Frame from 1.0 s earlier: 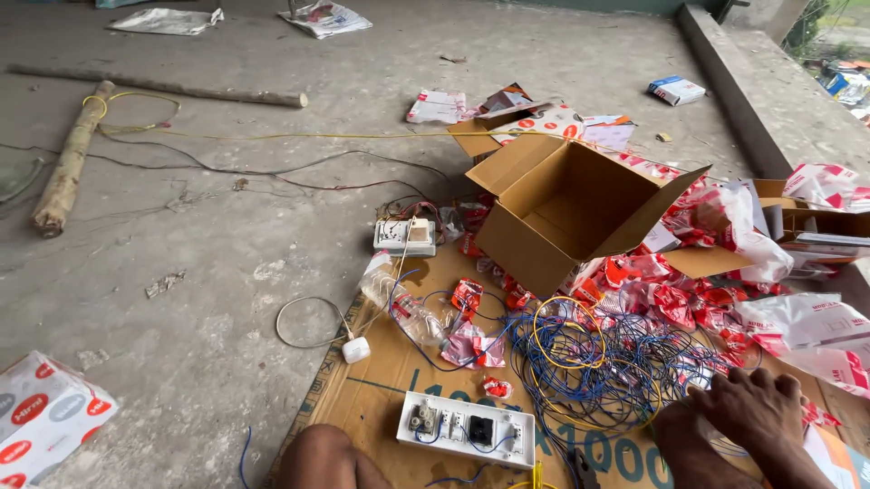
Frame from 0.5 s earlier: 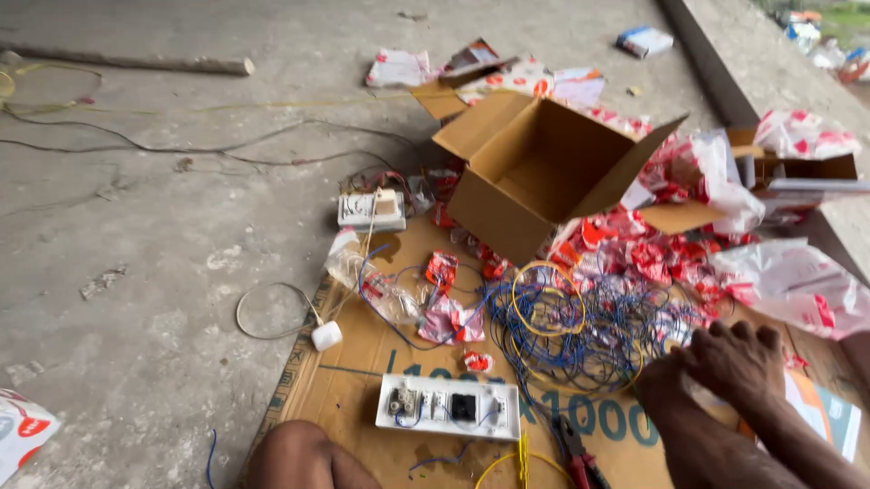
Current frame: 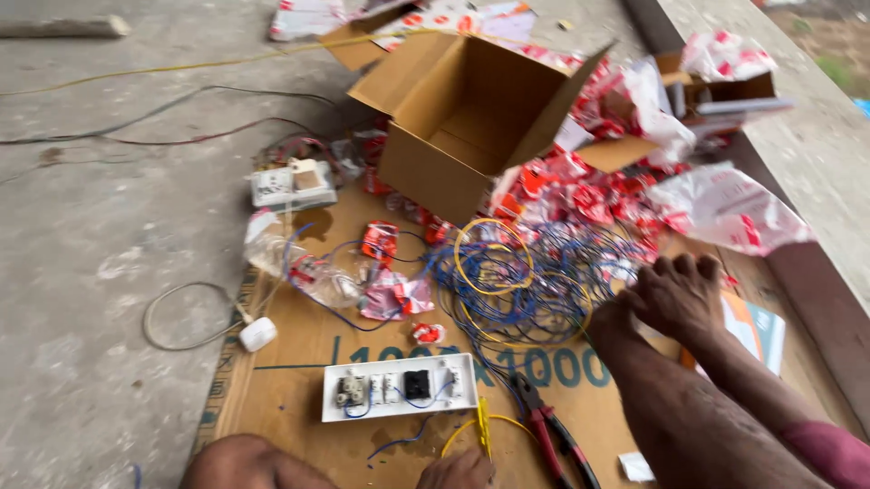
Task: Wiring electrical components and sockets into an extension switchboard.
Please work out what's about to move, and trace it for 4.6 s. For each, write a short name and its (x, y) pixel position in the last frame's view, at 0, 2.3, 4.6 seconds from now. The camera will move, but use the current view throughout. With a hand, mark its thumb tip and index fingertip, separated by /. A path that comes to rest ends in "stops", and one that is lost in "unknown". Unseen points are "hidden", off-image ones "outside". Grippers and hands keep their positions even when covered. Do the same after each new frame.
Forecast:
long blue wire: hidden (479, 373) (472, 355)
left hand: (487, 474)/(486, 465) (497, 426)/(492, 427) (489, 390)/(482, 407)
right hand: (625, 298)/(647, 289) (675, 266)/(667, 270) unknown

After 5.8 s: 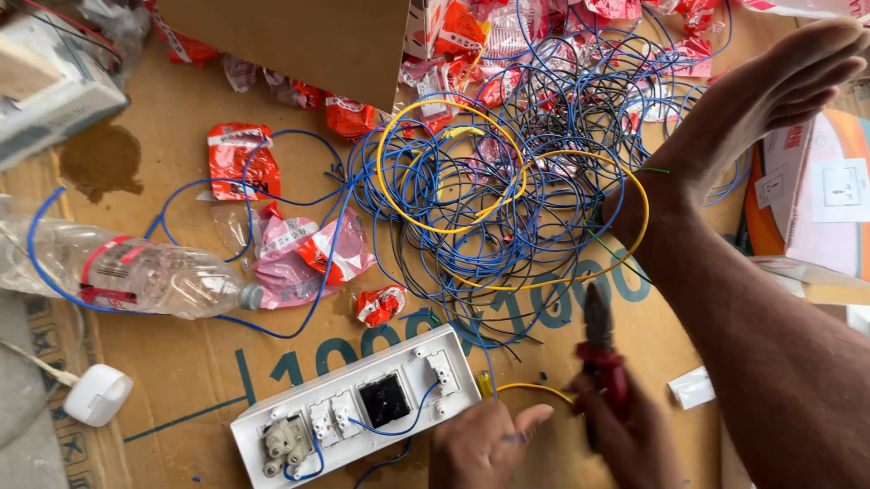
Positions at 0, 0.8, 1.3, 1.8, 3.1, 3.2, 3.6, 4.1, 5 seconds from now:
red-handled pliers: (604, 364) (568, 350) stops
yellow tester screwdriver: (487, 386) (487, 386) (487, 386) (487, 386) (515, 397) (517, 393) (468, 404) (379, 425) (318, 449)
long blue wire: (489, 369) (485, 368) (473, 379) (469, 383) (457, 304) stops
left hand: (537, 414)/(489, 447) outside outside outside (305, 403)/(284, 407) (308, 401)/(285, 406) (297, 407)/(284, 406) (303, 408)/(290, 406) (305, 401)/(292, 401)
right hand: (577, 388)/(577, 361) outside/(483, 471) outside outside (501, 428)/(500, 370) (495, 421)/(501, 357) (549, 441)/(536, 372) (356, 457)/(340, 407) (310, 484)/(262, 477)

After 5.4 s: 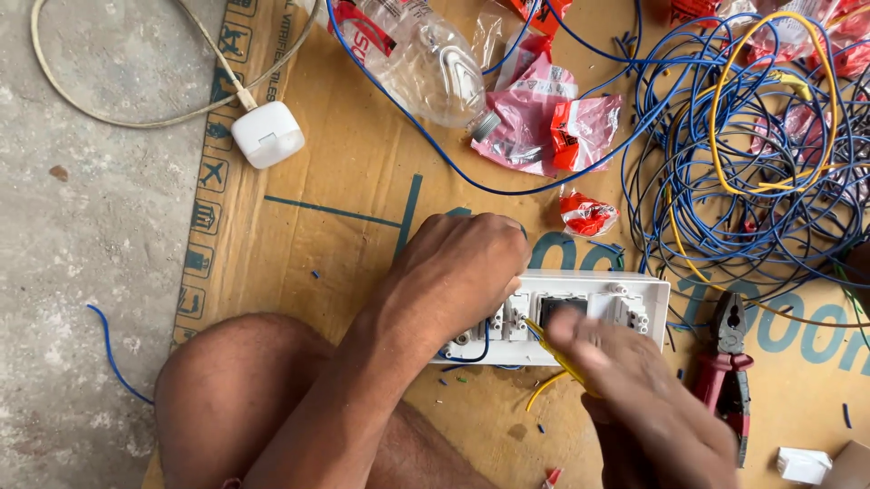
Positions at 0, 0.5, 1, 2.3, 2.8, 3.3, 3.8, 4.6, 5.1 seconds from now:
yellow tester screwdriver: (560, 353) (559, 341) (559, 343) (563, 355) (719, 401) (738, 401) hidden hidden hidden
long blue wire: (655, 260) (655, 260) (655, 260) (655, 260) (655, 260) (655, 260) (646, 310) (625, 280) (640, 268)
left hand: (511, 271)/(497, 264) (514, 277)/(496, 265) (512, 278)/(499, 269) (514, 279)/(499, 268) (514, 284)/(499, 275) (519, 283)/(502, 275) (529, 286)/(513, 277) (535, 283)/(520, 274) (537, 282)/(536, 266)
right hand: (573, 412)/(574, 365) (568, 388)/(578, 363) (578, 378)/(588, 359) (550, 402)/(562, 373) (673, 383)/(688, 368) (720, 425)/(722, 389) (595, 374)/(601, 346) (590, 335)/(593, 311) (576, 327)/(584, 308)

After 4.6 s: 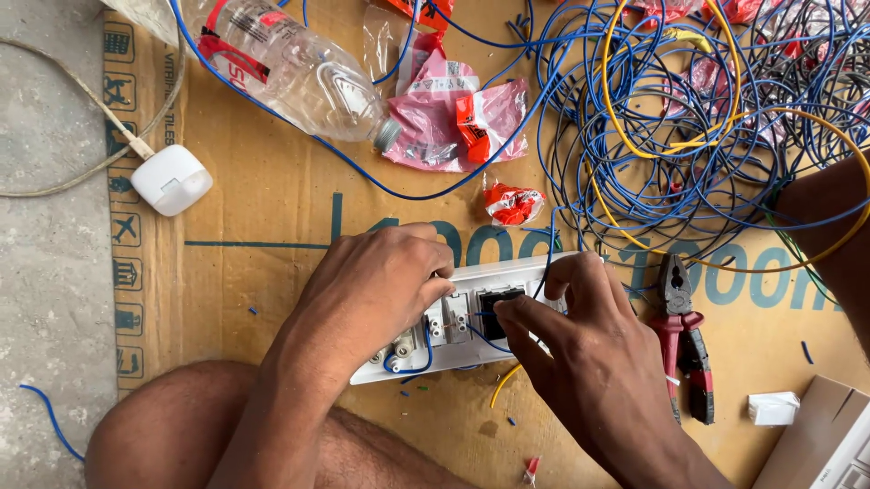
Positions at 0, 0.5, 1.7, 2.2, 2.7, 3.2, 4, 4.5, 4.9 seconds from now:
yellow tester screwdriver: hidden hidden (568, 343) (494, 339) (474, 341) (469, 380) (456, 356) (452, 370) (461, 348)
long blue wire: (548, 269) (560, 254) (554, 272) stops
left hand: (449, 289)/(436, 283) (449, 289)/(447, 273) (471, 313)/(456, 305) (470, 311)/(453, 300) (467, 309)/(453, 303) (470, 310)/(457, 301) stops
right hand: (507, 333)/(506, 308) (496, 326)/(501, 306) (564, 345)/(585, 294) (501, 349)/(545, 345) (480, 357)/(494, 361) (471, 386)/(454, 399) (465, 373)/(455, 366) (459, 364)/(445, 342) (466, 360)/(471, 336)

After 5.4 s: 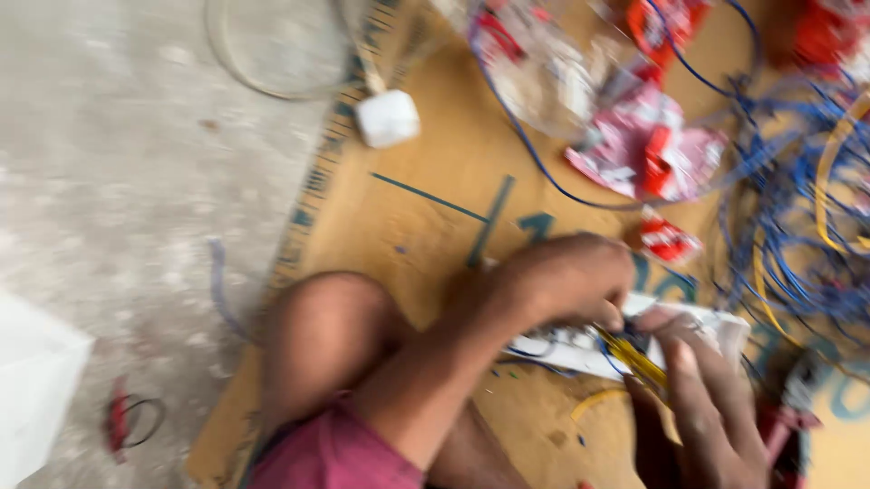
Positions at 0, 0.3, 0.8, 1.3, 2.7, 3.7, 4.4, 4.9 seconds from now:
yellow tester screwdriver: (633, 360) (639, 343) (642, 378) (628, 349) (566, 356) (613, 343) (658, 416) (595, 461)
white switchboard with sockets: (612, 337) (620, 318) (608, 326) (602, 320) (597, 311) (596, 313) (593, 314) (607, 304)
long blue wire: (715, 306) (731, 301) (706, 323) (703, 314) (699, 300) (691, 301) (681, 304) (725, 357)
left hand: (606, 326)/(601, 312) (623, 311)/(623, 295) (603, 321)/(606, 312) (602, 311)/(602, 299) (588, 294)/(594, 292) (600, 308)/(587, 295) (618, 313)/(615, 293) (649, 360)/(652, 353)
right hand: (614, 390)/(653, 366) (640, 339)/(634, 331) (623, 365)/(650, 335) (618, 364)/(639, 343) (601, 352)/(593, 326) (613, 346)/(645, 331) (624, 419)/(667, 389) (707, 445)/(760, 428)

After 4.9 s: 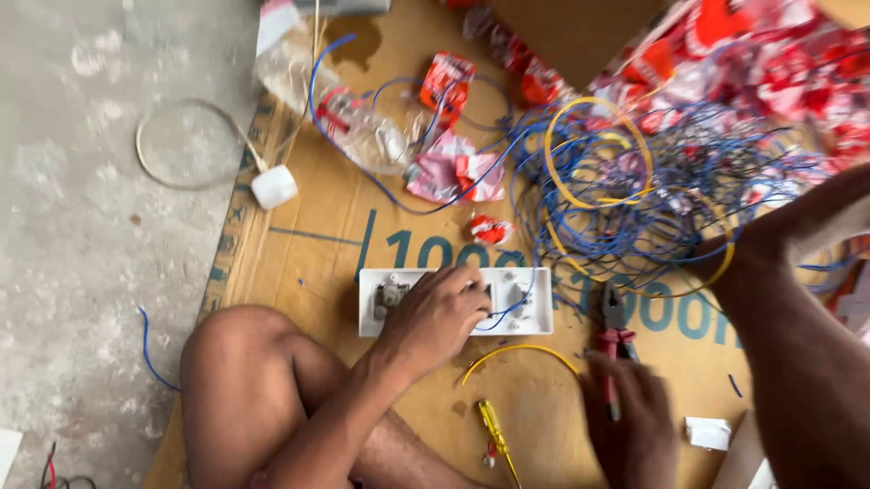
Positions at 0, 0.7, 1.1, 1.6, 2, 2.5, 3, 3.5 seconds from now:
red-handled pliers: (617, 345) (594, 382) (539, 388) (523, 354) (516, 342) (519, 342) (525, 328) (616, 286)
long blue wire: (525, 296) (530, 292) (524, 287) (519, 276) (515, 274) (519, 272) (516, 251) hidden
left hand: (486, 318)/(487, 313) (491, 315)/(488, 311) (489, 311)/(483, 308) (486, 301)/(480, 297) (486, 300)/(478, 297) (486, 302)/(480, 300) (487, 290)/(482, 288) (484, 286)/(479, 281)
right hand: (575, 382)/(597, 352) (605, 426)/(575, 374) (541, 451)/(528, 382) (524, 410)/(521, 352) (519, 400)/(518, 335) (516, 381)/(525, 358) (517, 351)/(529, 343) (585, 311)/(585, 290)

